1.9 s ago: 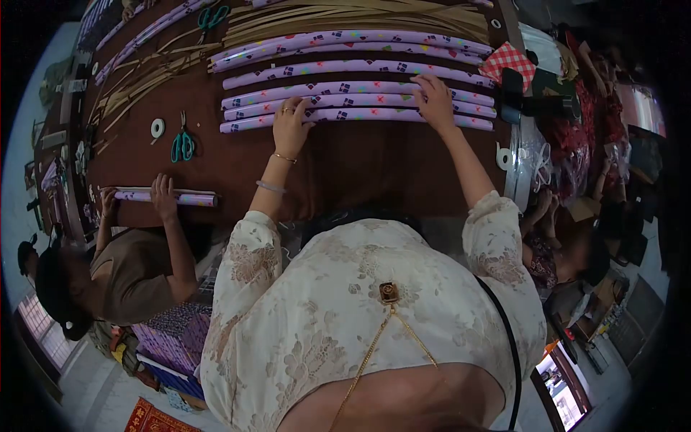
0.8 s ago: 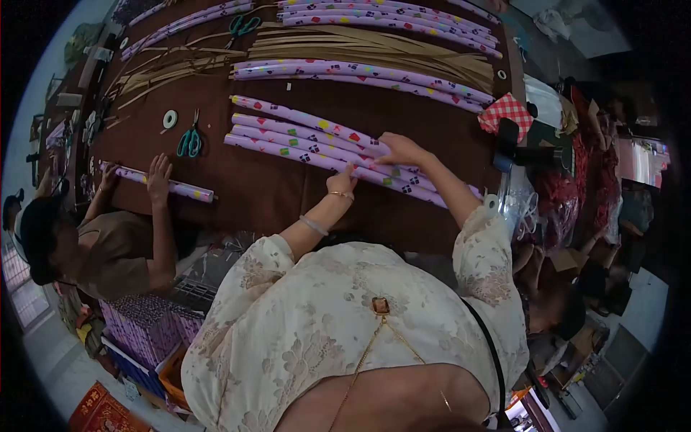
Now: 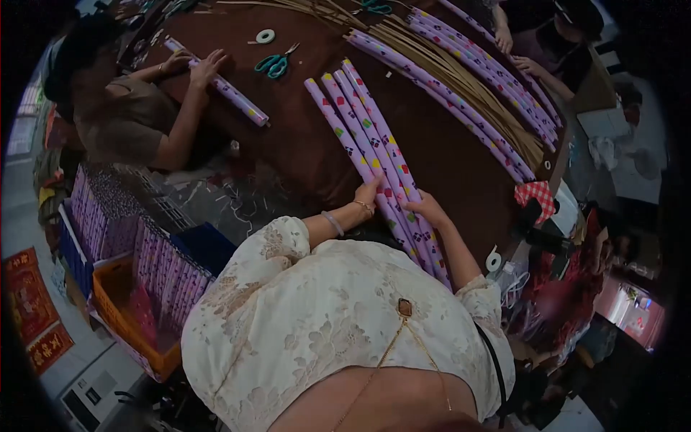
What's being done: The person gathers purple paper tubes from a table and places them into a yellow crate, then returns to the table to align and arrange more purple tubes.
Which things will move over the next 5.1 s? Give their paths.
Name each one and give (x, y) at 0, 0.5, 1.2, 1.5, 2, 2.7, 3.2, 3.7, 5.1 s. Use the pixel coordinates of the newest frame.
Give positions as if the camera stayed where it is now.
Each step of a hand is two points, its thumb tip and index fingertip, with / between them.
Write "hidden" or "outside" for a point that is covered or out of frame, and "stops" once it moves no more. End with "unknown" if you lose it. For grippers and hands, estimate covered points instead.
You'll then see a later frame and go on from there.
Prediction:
bundle of purple patterned paper tubes: (385, 184) (388, 159) (270, 161) (232, 214) (149, 209) (119, 202) (111, 201) (111, 211) (104, 210)
left hand: (380, 173)/(383, 176) (381, 167)/(384, 166) (296, 174)/(295, 172) (238, 213)/(240, 212) (153, 209)/(158, 206) (116, 202)/(120, 200) (107, 205)/(111, 205) (101, 221)/(109, 226) (101, 219)/(97, 224)
right hand: (405, 206)/(402, 195) (411, 203)/(407, 186) (341, 178)/(332, 168) (261, 203)/(258, 197) (158, 205)/(165, 201) (115, 198)/(120, 197) (106, 197)/(113, 196) (103, 219)/(106, 215) (112, 169)/(108, 167)

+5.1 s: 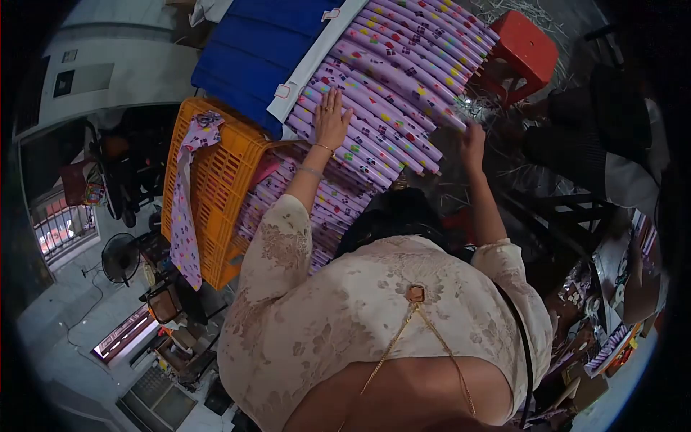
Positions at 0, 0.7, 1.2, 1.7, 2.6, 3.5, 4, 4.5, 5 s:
bundle of purple patterned paper tubes: (373, 121) (381, 112) (379, 114) (378, 106) (382, 106) (381, 106) (377, 118) stops
left hand: (351, 111)/(337, 89) (364, 82)/(359, 63) (347, 80)/(346, 64) (344, 68)/(343, 57) (346, 67)/(340, 54) (340, 68)/(330, 52) (338, 68)/(329, 49) (333, 66)/(323, 51) (356, 155)/(349, 134)
right hand: (460, 134)/(466, 122) (441, 147)/(445, 130) (441, 141)/(452, 126) (442, 133)/(421, 128) (431, 129)/(442, 130) (428, 127)/(436, 126) (431, 151)/(411, 150) (402, 169)/(380, 166) (410, 200)/(408, 200)

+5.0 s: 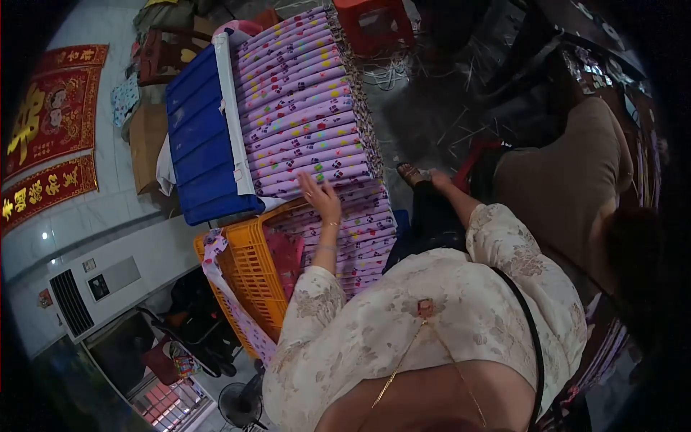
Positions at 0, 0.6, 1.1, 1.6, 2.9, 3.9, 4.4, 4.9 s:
purple patterned paper tube: hidden hidden (630, 262) (630, 262) (630, 262) (614, 279) stops
left hand: (328, 182)/(307, 172) (419, 249)/(423, 243) (429, 235)/(436, 233) (490, 243)/(490, 238) (607, 270)/(618, 261) (623, 272)/(630, 268) (622, 268)/(628, 264) (621, 268)/(628, 263)
right hand: (428, 174)/(429, 176) (459, 217)/(461, 213) (490, 255)/(491, 253) (518, 286)/(515, 285) (624, 300)/(625, 298) (612, 295)/(617, 293) (616, 277)/(623, 274) (602, 324)/(607, 324)

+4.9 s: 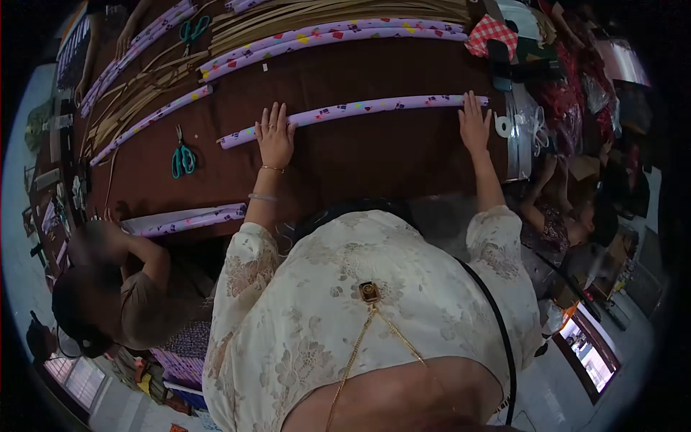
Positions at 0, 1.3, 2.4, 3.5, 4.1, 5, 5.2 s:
purple patterned paper tube: (351, 109) (346, 109) (340, 120) (338, 128) (343, 127) (322, 131) (332, 128)
purple patterned paper tube: (333, 37) (333, 37) (347, 48) (343, 112) (346, 113) (324, 117) (334, 113)
left hand: (294, 124)/(283, 105) (293, 125)/(284, 106) (291, 139)/(283, 132) (285, 143)/(272, 132) (288, 137)/(282, 116) stops
right hand: (457, 110)/(462, 93) (470, 99)/(471, 91) (406, 59)/(406, 45) (404, 112)/(398, 103) (358, 140)/(349, 115) (367, 26)/(367, 11) (387, 34)/(388, 20)

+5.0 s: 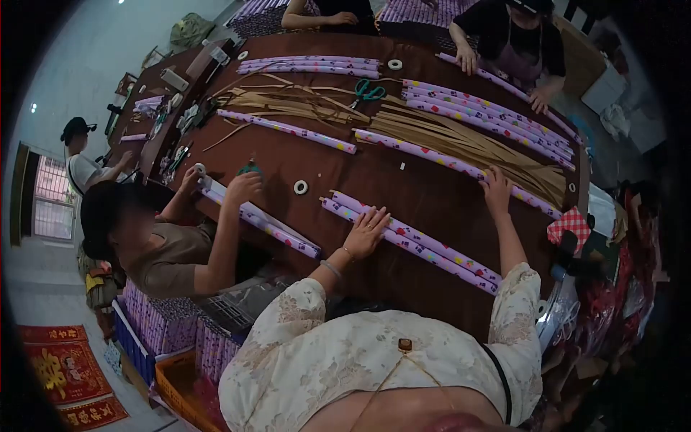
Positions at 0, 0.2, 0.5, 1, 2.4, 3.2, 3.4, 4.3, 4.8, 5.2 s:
purple patterned paper tube: (406, 244) (414, 245) (415, 242) (425, 244) (421, 251) (422, 250) (424, 249) (414, 244) stops
purple patterned paper tube: (412, 234) (421, 238) (423, 237) (432, 242) (438, 248) (433, 245) (430, 243) (403, 233) stops
purple patterned paper tube: (459, 165) (460, 172) (464, 175) (444, 224) (442, 236) (437, 233) (433, 232) stops
purple patterned paper tube: (283, 127) (283, 127) (283, 127) (283, 127) (283, 127) (283, 127) (283, 127) (284, 126) (292, 143) (306, 175)
left hand: (382, 235)/(388, 215) (382, 234)/(388, 215) (382, 234)/(388, 215) (385, 235)/(385, 212) (393, 226)/(394, 205) (389, 226)/(388, 206) (388, 225)/(386, 204) (330, 133)/(320, 146) (335, 159)/(335, 161) (428, 240)/(424, 226)
right hand: (482, 183)/(488, 171) (493, 198)/(499, 186) (491, 201)/(498, 189) (466, 247)/(471, 234) (507, 292)/(520, 280) (486, 293)/(510, 266) (486, 290)/(508, 263) (388, 265)/(362, 260) (392, 203)/(385, 186) (366, 212)/(366, 185)

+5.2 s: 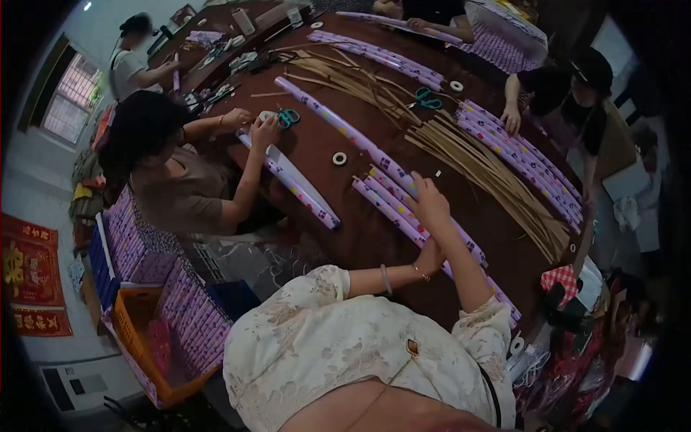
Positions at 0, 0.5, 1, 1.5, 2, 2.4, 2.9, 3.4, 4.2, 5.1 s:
purple patterned paper tube: (367, 146) (460, 204) (455, 226) (454, 228) (456, 233) (457, 234) (461, 239) (462, 240) (453, 230) (451, 233)
left hand: (452, 243)/(452, 229) (439, 216)/(449, 202) (419, 191)/(423, 189) (420, 194)/(423, 189) (418, 193)/(421, 191) (420, 198)/(421, 194) (419, 199)/(422, 194) (418, 198)/(420, 193) (414, 192)/(423, 182) (414, 201)/(418, 185)
right hand: (409, 198)/(417, 175) (486, 259)/(493, 245) (481, 271)/(484, 257) (485, 268)/(487, 258) (486, 269)/(488, 260) (477, 258)/(482, 246) (441, 243)/(454, 229) (511, 307)/(526, 303) (483, 285)/(491, 272) (475, 282)/(489, 268)

